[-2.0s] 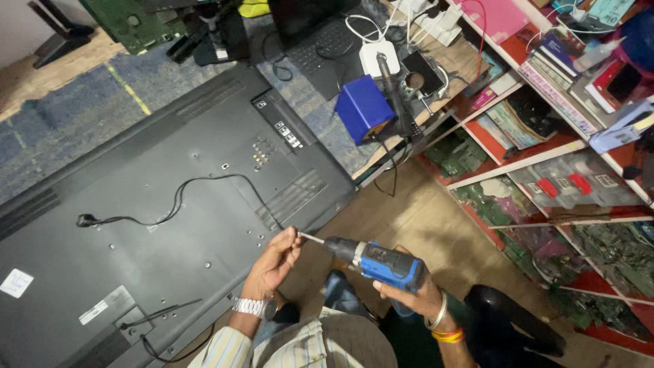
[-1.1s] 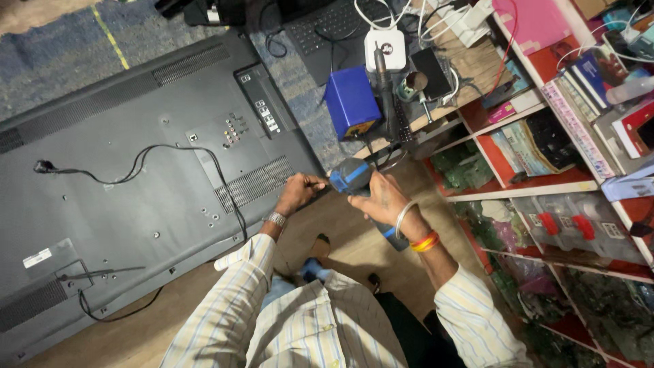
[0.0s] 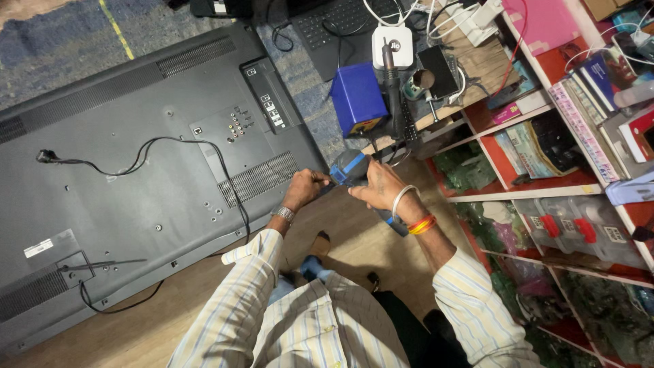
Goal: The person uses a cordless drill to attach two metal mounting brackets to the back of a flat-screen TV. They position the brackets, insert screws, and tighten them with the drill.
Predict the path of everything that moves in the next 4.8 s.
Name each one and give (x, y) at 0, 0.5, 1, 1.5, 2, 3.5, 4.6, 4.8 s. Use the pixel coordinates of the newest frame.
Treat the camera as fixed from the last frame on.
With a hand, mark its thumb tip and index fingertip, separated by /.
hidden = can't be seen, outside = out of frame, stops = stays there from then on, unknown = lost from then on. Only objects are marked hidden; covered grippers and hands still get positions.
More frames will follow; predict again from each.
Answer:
blue and black cordless drill: (354, 172) (350, 176) (371, 211) (373, 212) (360, 206) (290, 220) (254, 239) (242, 242)
left hand: (326, 182)/(328, 177) (303, 190)/(307, 188) (282, 195)/(286, 192) (286, 198)/(291, 199) (289, 188)/(292, 183) (217, 239)/(220, 236) (224, 235)/(231, 228) (231, 234)/(238, 227)
right hand: (352, 190)/(362, 173) (348, 194)/(357, 178) (363, 231)/(359, 218) (364, 232)/(359, 216) (352, 227)/(352, 211) (287, 245)/(287, 235) (252, 263)/(261, 245) (241, 263)/(243, 237)

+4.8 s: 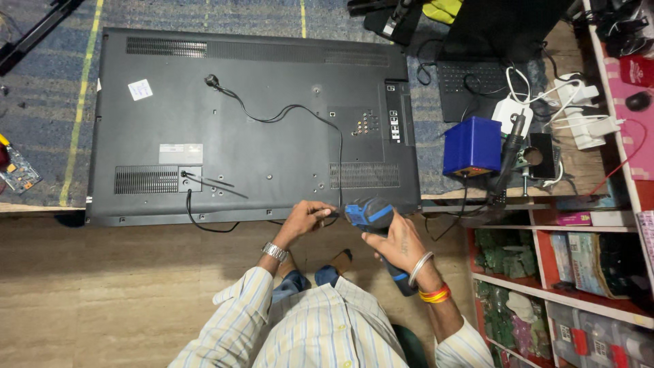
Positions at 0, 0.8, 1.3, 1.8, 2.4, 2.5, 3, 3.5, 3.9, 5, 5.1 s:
blue and black cordless drill: (372, 218) (359, 211) (361, 221) (347, 221) (344, 222) (324, 223) (274, 219) (273, 215) (272, 213) (211, 249) (211, 245)
left hand: (331, 210)/(335, 207) (311, 205)/(317, 202) (288, 223)/(290, 218) (265, 224)/(268, 218) (262, 216)/(267, 214) (255, 212)/(261, 210) (266, 219)/(273, 212) (262, 216)/(271, 208) (236, 228)/(246, 214) (168, 237)/(175, 235) (164, 235)/(171, 234)
right hand: (366, 236)/(371, 215) (357, 228)/(365, 207) (353, 242)/(359, 226) (343, 246)/(336, 228) (339, 249)/(338, 232) (322, 247)/(322, 225) (274, 240)/(275, 214) (274, 236)/(275, 208) (274, 233)/(277, 205) (201, 275)/(204, 256) (200, 271)/(204, 251)

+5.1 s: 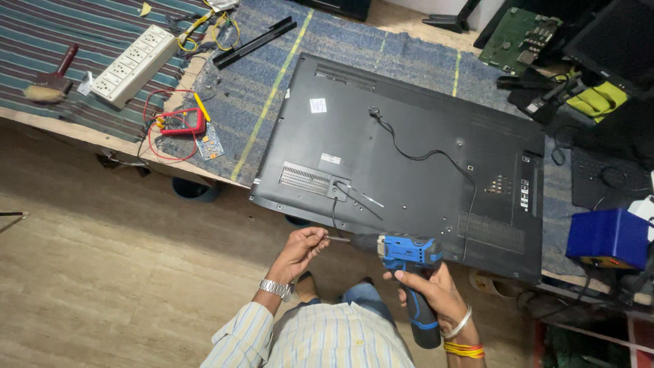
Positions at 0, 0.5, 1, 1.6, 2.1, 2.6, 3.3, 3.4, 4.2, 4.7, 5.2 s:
blue and black cordless drill: (409, 255) (408, 250) (398, 223) (370, 220) (363, 218) (372, 216) (341, 182) (322, 177) (284, 176) (263, 178) (257, 176)
left hand: (321, 232)/(326, 233) (327, 238)/(327, 242) (341, 233)/(348, 218) (337, 241)/(344, 223) (339, 246)/(344, 223) (314, 221)/(314, 223) (272, 206)/(276, 201) (263, 202)/(267, 199) (248, 189)/(255, 188) (250, 201)/(258, 193) (254, 202)/(260, 195)
right hand: (398, 274)/(394, 258) (401, 270)/(401, 248) (392, 242)/(398, 224) (372, 238)/(373, 219) (365, 236)/(371, 217) (373, 237)/(374, 216) (333, 203)/(329, 193) (314, 197)/(312, 186) (279, 196)/(283, 178) (265, 194)/(267, 176) (260, 194)/(263, 172)

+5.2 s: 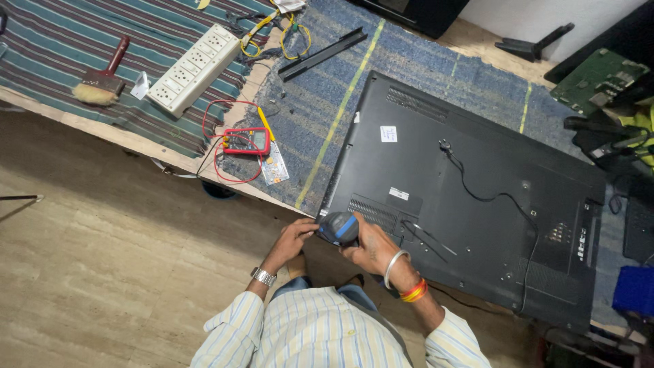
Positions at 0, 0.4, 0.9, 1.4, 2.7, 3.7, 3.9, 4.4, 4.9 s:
blue and black cordless drill: (340, 229) (335, 228) (399, 226) (414, 231) (415, 231) (347, 221) (345, 219) (340, 204) (340, 204)
black metal mounting bracket: (323, 54) (323, 54) (323, 54) (323, 54) (323, 54) (331, 60) (336, 58) (414, 181) (451, 200)
red multimeter with leads: (246, 141) (246, 141) (243, 139) (192, 118) (184, 126) stops
left hand: (311, 234)/(317, 226) (309, 228)/(313, 217) (255, 156)/(243, 133) (194, 130)/(179, 97) (287, 107)/(291, 100) (301, 86)/(283, 75) (306, 90)/(291, 81) (416, 216)/(394, 211) (454, 244)/(432, 236)
right hand: (345, 251)/(346, 224) (342, 250)/(347, 215) (413, 242)/(417, 214) (415, 243)/(429, 221) (410, 242)/(434, 222) (370, 228)/(370, 200) (371, 227)/(375, 200) (407, 179)/(407, 179) (461, 210)/(467, 199)

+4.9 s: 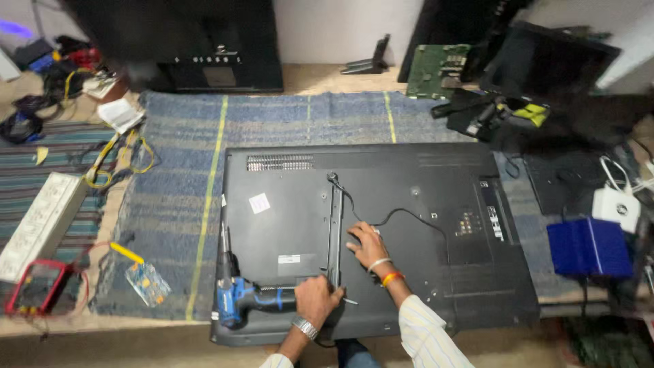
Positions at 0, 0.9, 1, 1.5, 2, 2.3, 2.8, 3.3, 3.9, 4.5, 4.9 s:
black metal mounting bracket: (453, 107) (453, 107) (453, 107) (453, 107) (454, 99) (458, 112) (421, 231) (397, 249) (417, 244) (426, 244) (432, 241)
black power cord with plug: (400, 210) (400, 210) (400, 210) (400, 210) (400, 210) (400, 210) (400, 210) (419, 216) (475, 233) (468, 236) (482, 254)
left hand: (346, 287)/(324, 288) (309, 310)/(321, 300) (322, 297)/(324, 282) (338, 277)/(327, 276) (405, 205)/(402, 209) (419, 150)/(422, 156) (411, 210)/(404, 216) (394, 223)/(387, 229) (411, 217)/(404, 224) (420, 218)/(410, 223) (423, 217)/(413, 222)
right hand: (349, 243)/(350, 230) (341, 270)/(343, 251) (340, 271)/(343, 251) (408, 175)/(407, 174) (438, 101)/(442, 101) (444, 129)/(455, 121) (436, 283)/(432, 258) (441, 230)/(448, 226) (482, 249)/(497, 233) (481, 238)/(485, 233) (449, 272)/(454, 269)

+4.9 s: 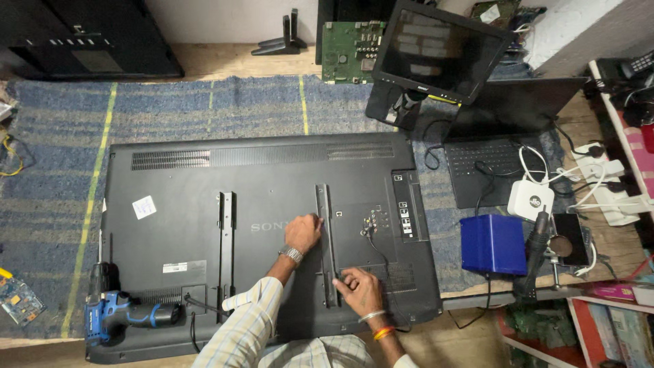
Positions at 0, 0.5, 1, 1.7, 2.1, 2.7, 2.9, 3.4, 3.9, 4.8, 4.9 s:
handful of small metal screws: hidden hidden hidden (301, 247) (299, 250) (288, 266) (282, 270) (281, 270) stops
left hand: (322, 220)/(314, 224) (323, 220)/(317, 223) (325, 219)/(317, 222) (296, 235)/(312, 230) (289, 235)/(310, 232) (282, 254)/(297, 252) (278, 257)/(293, 255) (276, 257)/(290, 255) (273, 260)/(285, 256) stops
right hand: (337, 279)/(344, 275) (335, 287)/(341, 288) (336, 289)/(344, 289) (305, 245)/(305, 237) (300, 259)/(298, 249) (330, 195)/(332, 189) (324, 188)/(324, 182) (321, 193)/(318, 187) (320, 193)/(322, 189) stops

